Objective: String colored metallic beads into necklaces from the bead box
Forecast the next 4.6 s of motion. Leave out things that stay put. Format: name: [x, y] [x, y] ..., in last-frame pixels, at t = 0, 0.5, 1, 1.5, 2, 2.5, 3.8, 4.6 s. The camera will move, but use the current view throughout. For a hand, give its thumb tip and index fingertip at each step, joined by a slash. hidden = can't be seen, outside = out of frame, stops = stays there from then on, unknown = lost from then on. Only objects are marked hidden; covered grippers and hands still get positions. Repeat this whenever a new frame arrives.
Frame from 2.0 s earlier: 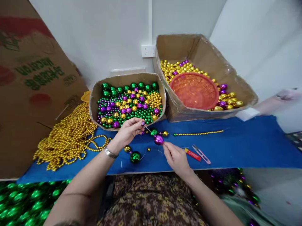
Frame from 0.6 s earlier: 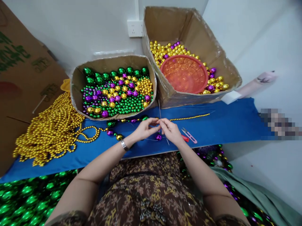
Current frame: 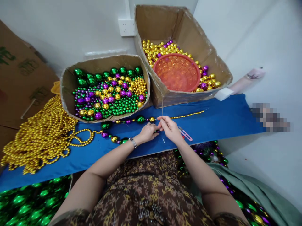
long beading needle: [162, 112] [172, 111] [173, 110] [168, 112] [155, 113] [155, 120] [188, 101] [156, 115]
large purple bead: [149, 137] [149, 137] [149, 137] [149, 137] [149, 137] [149, 137] [125, 135] [124, 138]
small green bead: hidden hidden hidden hidden [153, 135] [153, 135] [132, 135] [133, 135]
left hand: [158, 133]/[159, 130] [160, 127]/[160, 124] [158, 128]/[159, 125] [159, 127]/[157, 122] [155, 121]/[154, 115] [135, 109]/[135, 107] [131, 127]/[135, 126] [139, 105]/[139, 102]
right hand: [161, 120]/[157, 119] [166, 120]/[162, 118] [162, 120]/[160, 119] [160, 122]/[157, 121] [154, 126]/[152, 117] [161, 129]/[157, 127] [186, 111]/[182, 113] [162, 125]/[158, 124]

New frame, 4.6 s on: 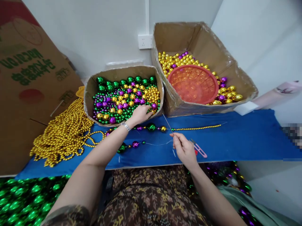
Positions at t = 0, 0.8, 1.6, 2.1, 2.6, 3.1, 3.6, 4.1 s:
long beading needle: [168, 125] [156, 134] [158, 133] [158, 133] [158, 134] [159, 137] [159, 129] [157, 129]
large gold bead: hidden [144, 117] [145, 122] [144, 121] [144, 123] [152, 131] [164, 134] [162, 134]
left hand: [152, 112]/[151, 110] [139, 112]/[144, 112] [145, 120]/[146, 116] [144, 120]/[146, 115] [144, 120]/[146, 118] [157, 134]/[151, 122] [144, 119]/[147, 119] [146, 116]/[147, 115]
right hand: [174, 137]/[169, 134] [165, 145]/[160, 143] [169, 143]/[165, 139] [169, 143]/[165, 139] [169, 142]/[165, 140] [166, 143]/[162, 140] [169, 140]/[166, 137] [168, 140]/[164, 138]

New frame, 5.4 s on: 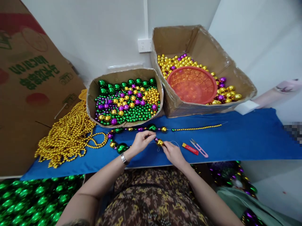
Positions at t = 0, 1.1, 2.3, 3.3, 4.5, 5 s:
long beading needle: [160, 143] [155, 126] [148, 127] [154, 132] [160, 123] [158, 124]
small purple bead: [156, 139] hidden hidden hidden [162, 133] [162, 133]
extra-large green bead: hidden [110, 85] [140, 107] [146, 117] [162, 125] [160, 127]
left hand: [155, 135]/[156, 136] [117, 94]/[114, 88] [138, 106]/[139, 103] [152, 124]/[139, 109] [152, 111]/[155, 111] [149, 109]/[151, 108]
right hand: [163, 145]/[162, 145] [159, 134]/[155, 131] [158, 138]/[153, 135] [159, 139]/[155, 137] [167, 135]/[164, 135] [166, 137]/[163, 135]

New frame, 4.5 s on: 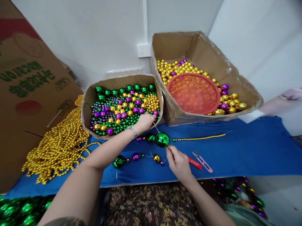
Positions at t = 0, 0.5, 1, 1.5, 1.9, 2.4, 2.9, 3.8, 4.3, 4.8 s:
long beading needle: [160, 135] [157, 137] [162, 146] [161, 141] [162, 132] [156, 136] [156, 138] [159, 136] [159, 137] [156, 136]
extra-large green bead: [162, 139] [159, 142] [162, 145] [162, 151] [166, 154] stops
small gold bead: hidden [147, 122] [157, 139] hidden hidden hidden hidden hidden hidden hidden
large purple bead: hidden hidden hidden hidden hidden [141, 122] [142, 124] [163, 142] [163, 141] [160, 142]
left hand: [151, 120]/[155, 120] [147, 121]/[150, 119] [158, 138]/[158, 135] [157, 130]/[158, 133] [146, 112]/[146, 109] [139, 119]/[140, 118] [140, 121]/[140, 120] [147, 120]/[147, 116] [144, 116]/[147, 117] [144, 120]/[146, 119]
right hand: [168, 150]/[164, 149] [166, 151]/[163, 149] [168, 152]/[166, 150] [165, 147]/[160, 143] [165, 147]/[161, 143] [168, 148]/[163, 145] [168, 149]/[163, 146] stops

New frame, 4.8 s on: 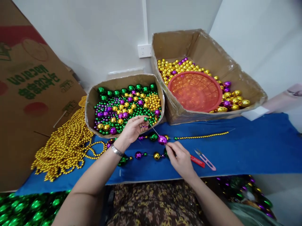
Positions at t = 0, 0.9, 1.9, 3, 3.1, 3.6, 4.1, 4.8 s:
long beading needle: [158, 134] [158, 135] [156, 138] [166, 136] [170, 132] [179, 130] [177, 135] [159, 137]
large purple bead: [162, 140] [162, 140] [160, 143] [170, 141] [174, 138] [184, 136] [183, 142] [165, 144]
small green bead: [146, 119] [157, 134] [155, 136] [165, 135] [169, 131] [178, 129] [177, 134] [160, 137]
large gold bead: hidden hidden [143, 121] [144, 124] [159, 139] hidden hidden hidden
left hand: [145, 118]/[147, 117] [133, 112]/[134, 106] [144, 121]/[140, 118] [143, 126]/[140, 120] [159, 142]/[159, 134] [219, 206]/[229, 201] [149, 139]/[149, 134] [137, 108]/[139, 108]
right hand: [167, 147]/[165, 146] [168, 146]/[165, 146] [167, 149]/[163, 147] [175, 146]/[171, 146] [180, 144]/[176, 145] [190, 143]/[188, 145] [188, 146]/[185, 149] [171, 150]/[169, 152]

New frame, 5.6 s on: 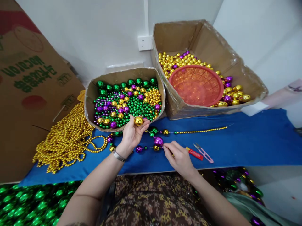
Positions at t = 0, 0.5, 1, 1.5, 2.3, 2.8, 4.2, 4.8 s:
long beading needle: [154, 137] [154, 136] [152, 135] [154, 135] [152, 135] [156, 134] [174, 131] [206, 119]
large purple bead: [139, 149] [139, 149] [139, 149] [139, 149] [139, 149] [139, 149] [139, 149] [127, 146]
large gold bead: [156, 148] [156, 148] [156, 148] [156, 148] [156, 148] [156, 148] [156, 148] [134, 152]
large purple bead: [159, 142] [157, 140] [156, 140] [157, 140] [158, 142] [162, 140] [173, 147] [162, 150]
small green bead: [152, 135] [152, 133] [152, 135] [154, 134] [153, 135] [156, 134] hidden [170, 148]
large gold bead: [139, 121] [144, 127] [147, 129] [149, 129] [147, 131] [150, 129] [172, 141] [176, 147]
small purple bead: hidden hidden hidden hidden [136, 120] [145, 122] hidden [185, 144]
left hand: [132, 113]/[141, 117] [138, 119]/[147, 121] [144, 124]/[150, 124] [106, 113]/[107, 113] [134, 119]/[136, 117] [144, 124]/[143, 119] [171, 120]/[172, 115] [156, 155]/[156, 148]
right hand: [165, 147]/[162, 147] [163, 145]/[160, 146] [160, 144]/[160, 138] [161, 144]/[161, 137] [164, 146]/[162, 139] [169, 144]/[167, 136] [176, 136]/[172, 137] [199, 133]/[197, 134]

